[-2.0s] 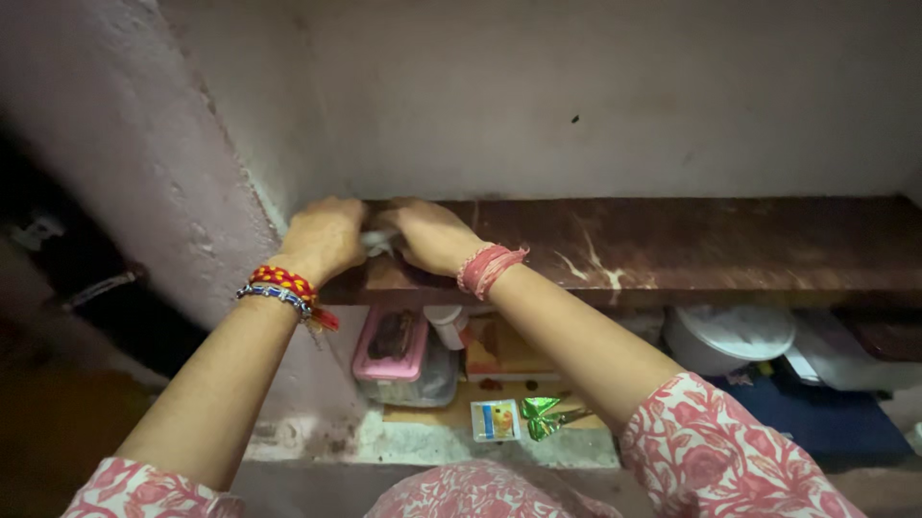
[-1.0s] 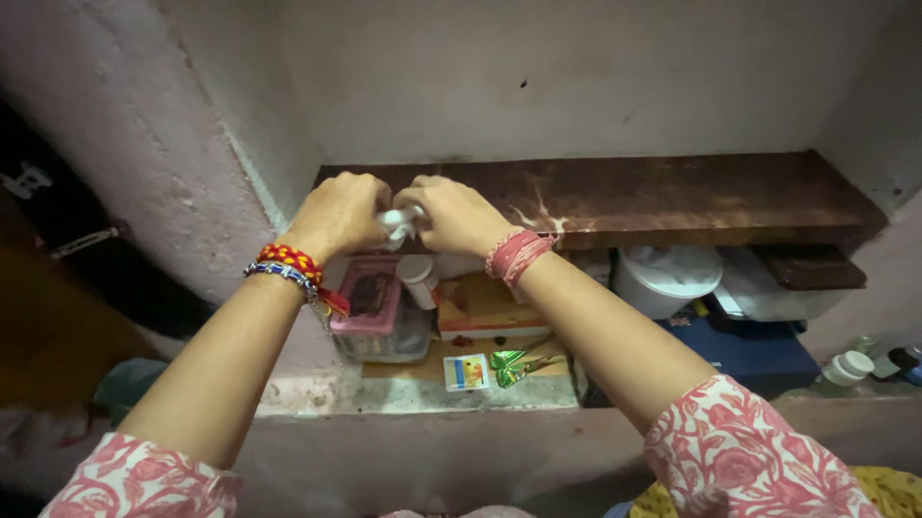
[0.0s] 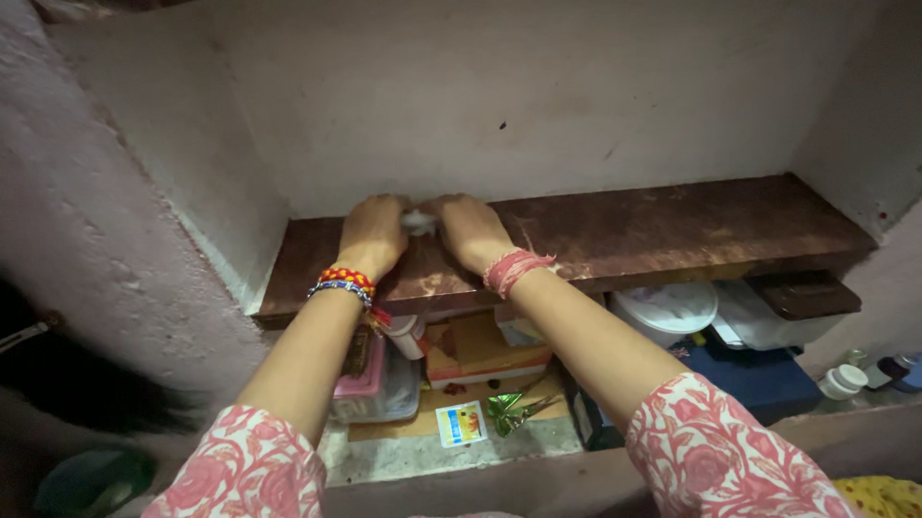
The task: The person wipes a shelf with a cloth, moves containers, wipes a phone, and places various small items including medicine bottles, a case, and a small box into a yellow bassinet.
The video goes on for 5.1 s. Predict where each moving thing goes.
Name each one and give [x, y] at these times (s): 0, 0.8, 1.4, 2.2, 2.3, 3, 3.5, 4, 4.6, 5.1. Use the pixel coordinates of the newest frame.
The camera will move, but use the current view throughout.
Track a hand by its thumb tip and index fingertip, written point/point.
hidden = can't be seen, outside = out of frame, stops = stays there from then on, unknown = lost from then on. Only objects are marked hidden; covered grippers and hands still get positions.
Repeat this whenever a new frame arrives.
white cloth: [418, 222] [460, 257] [512, 241] [532, 197] [544, 199] [615, 240] [675, 244] [704, 203] [771, 193] [836, 238]
left hand: [396, 227]/[410, 209] [446, 262]/[452, 247] [496, 247]/[501, 223] [518, 201]/[524, 188] [534, 205]/[542, 188] [602, 244]/[605, 229] [658, 245]/[662, 234] [681, 203]/[691, 195] [748, 191]/[756, 192] [810, 239]/[827, 228]
right hand: [451, 220]/[423, 207] [481, 259]/[471, 243] [528, 252]/[522, 229] [556, 201]/[539, 184] [570, 201]/[544, 181] [632, 243]/[625, 226] [699, 253]/[688, 230] [732, 210]/[714, 188] [803, 196]/[781, 181] [880, 259]/[854, 229]

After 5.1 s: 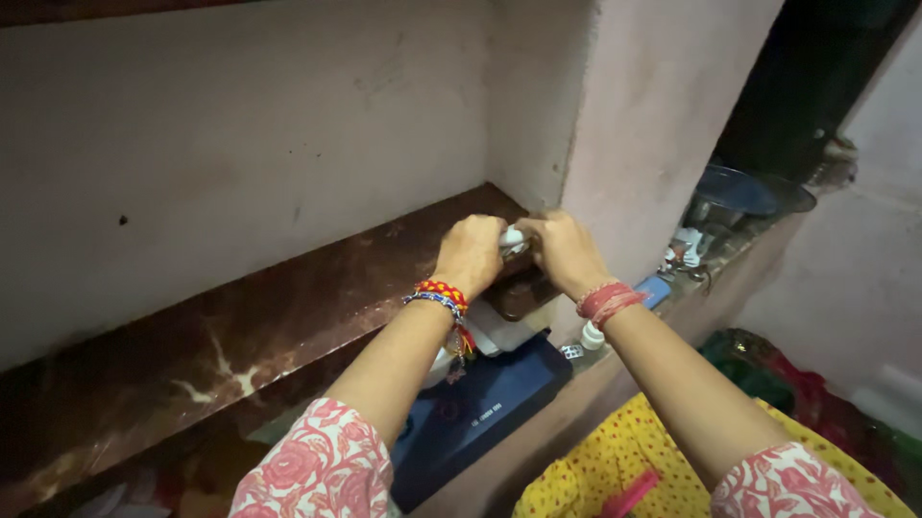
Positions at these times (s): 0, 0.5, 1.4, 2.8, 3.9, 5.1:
white cloth: [511, 239] [473, 274] [183, 387] outside [113, 428] [370, 282]
left hand: [495, 244]/[504, 231] [452, 282]/[460, 268] [156, 389]/[167, 365] outside [92, 441]/[97, 416] [357, 293]/[357, 273]
right hand: [542, 248]/[519, 228] [496, 278]/[480, 265] [214, 377]/[188, 361] outside [147, 410]/[129, 394] [390, 278]/[379, 260]

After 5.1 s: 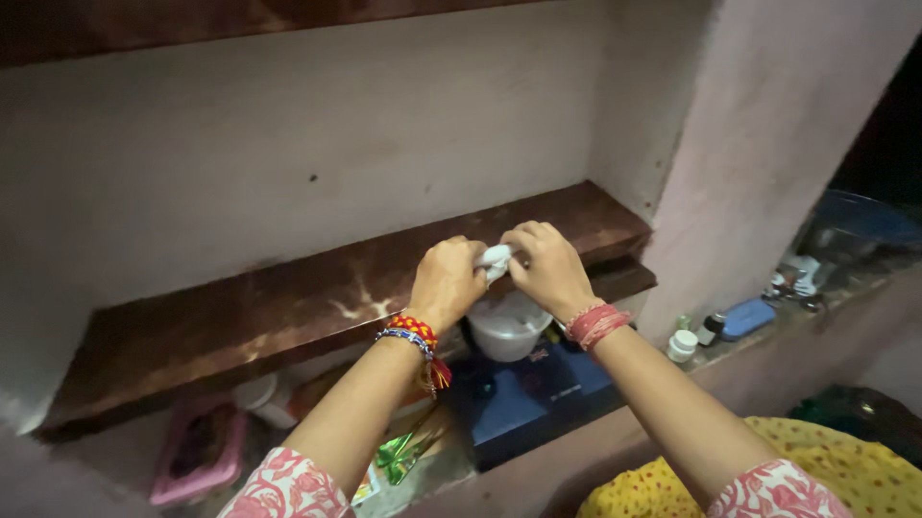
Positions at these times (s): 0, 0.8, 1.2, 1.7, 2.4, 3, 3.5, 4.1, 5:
white cloth: [496, 260] [562, 235] [562, 236] [558, 241] [497, 265] [387, 307] [287, 338] [211, 377] [270, 351]
left hand: [483, 270]/[484, 253] [548, 241]/[552, 226] [546, 240]/[554, 227] [541, 245]/[551, 231] [476, 267]/[490, 249] [367, 307]/[386, 288] [257, 331]/[271, 306] [174, 376]/[190, 349] [245, 334]/[240, 301]
right hand: [515, 258]/[507, 242] [578, 235]/[574, 222] [591, 244]/[576, 226] [583, 247]/[576, 227] [521, 272]/[517, 252] [400, 316]/[393, 289] [303, 326]/[284, 311] [244, 371]/[200, 346] [301, 334]/[278, 307]

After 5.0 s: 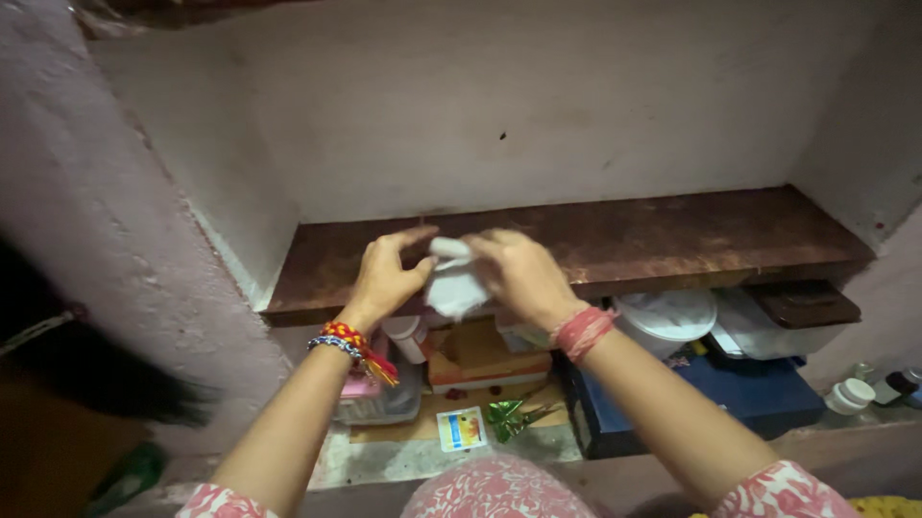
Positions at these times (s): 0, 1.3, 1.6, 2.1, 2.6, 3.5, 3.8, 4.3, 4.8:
white cloth: [454, 278] [806, 268] [879, 273] [853, 230] [765, 232] [557, 252] [492, 258] [394, 276] [302, 291]
left hand: [433, 258]/[433, 228] [784, 271]/[791, 264] [851, 278]/[852, 274] [866, 286]/[860, 278] [768, 284]/[766, 275] [557, 301]/[559, 288] [477, 307]/[487, 294] [381, 318]/[388, 305] [289, 325]/[296, 313]
right hand: [482, 270]/[468, 240] [814, 282]/[812, 254] [859, 294]/[871, 264] [826, 298]/[886, 264] [749, 295]/[798, 258] [555, 308]/[581, 268] [493, 315]/[510, 274] [398, 324]/[411, 281] [312, 335]/[323, 286]

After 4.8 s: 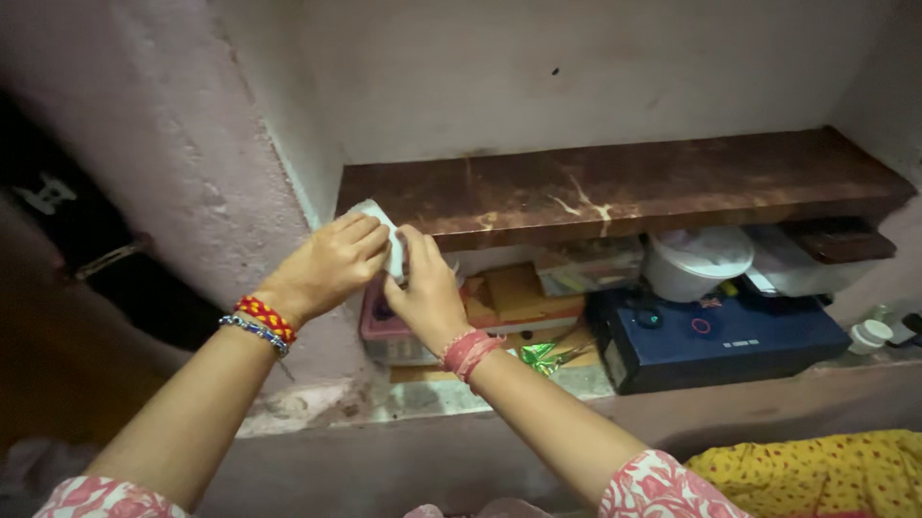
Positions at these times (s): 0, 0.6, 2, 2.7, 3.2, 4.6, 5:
white cloth: [382, 232] [359, 285] [623, 431] [797, 432] [837, 351] [778, 196] [784, 192]
left hand: [373, 263]/[378, 252] [337, 299]/[350, 273] [616, 442]/[618, 423] [787, 448]/[794, 428] [829, 368]/[840, 344] [771, 201]/[785, 176] [783, 192]/[786, 169]
right hand: [389, 275]/[400, 228] [363, 310]/[362, 270] [636, 443]/[635, 420] [811, 453]/[815, 435] [854, 371]/[864, 353] [807, 194]/[803, 170] [798, 195]/[805, 169]

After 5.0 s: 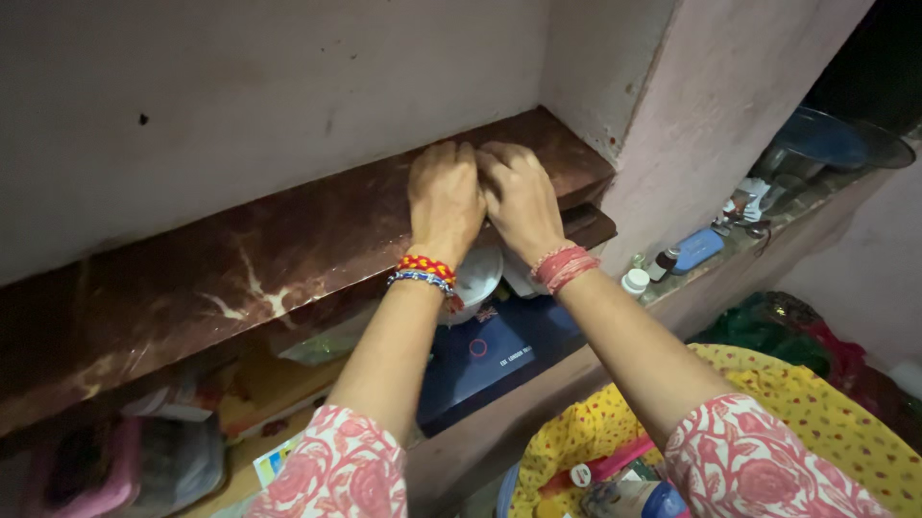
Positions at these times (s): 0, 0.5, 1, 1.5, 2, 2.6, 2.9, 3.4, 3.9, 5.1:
white cloth: [478, 175] [480, 170] [468, 173] [444, 168] stops
left hand: [473, 178]/[467, 154] [477, 194]/[467, 158] [481, 209]/[470, 169] [479, 230]/[474, 201] [463, 281]/[450, 244] [409, 331]/[397, 297] [383, 351]/[369, 316] [382, 350]/[368, 316] [409, 320]/[383, 285] [456, 255]/[455, 268]
right hand: [482, 182]/[477, 153] [490, 189]/[485, 155] [487, 209]/[485, 172] [488, 235]/[482, 199] [472, 284]/[462, 250] [421, 330]/[406, 300] [395, 350]/[381, 321] [389, 349]/[384, 317] [416, 318]/[422, 285] [479, 265]/[499, 255]

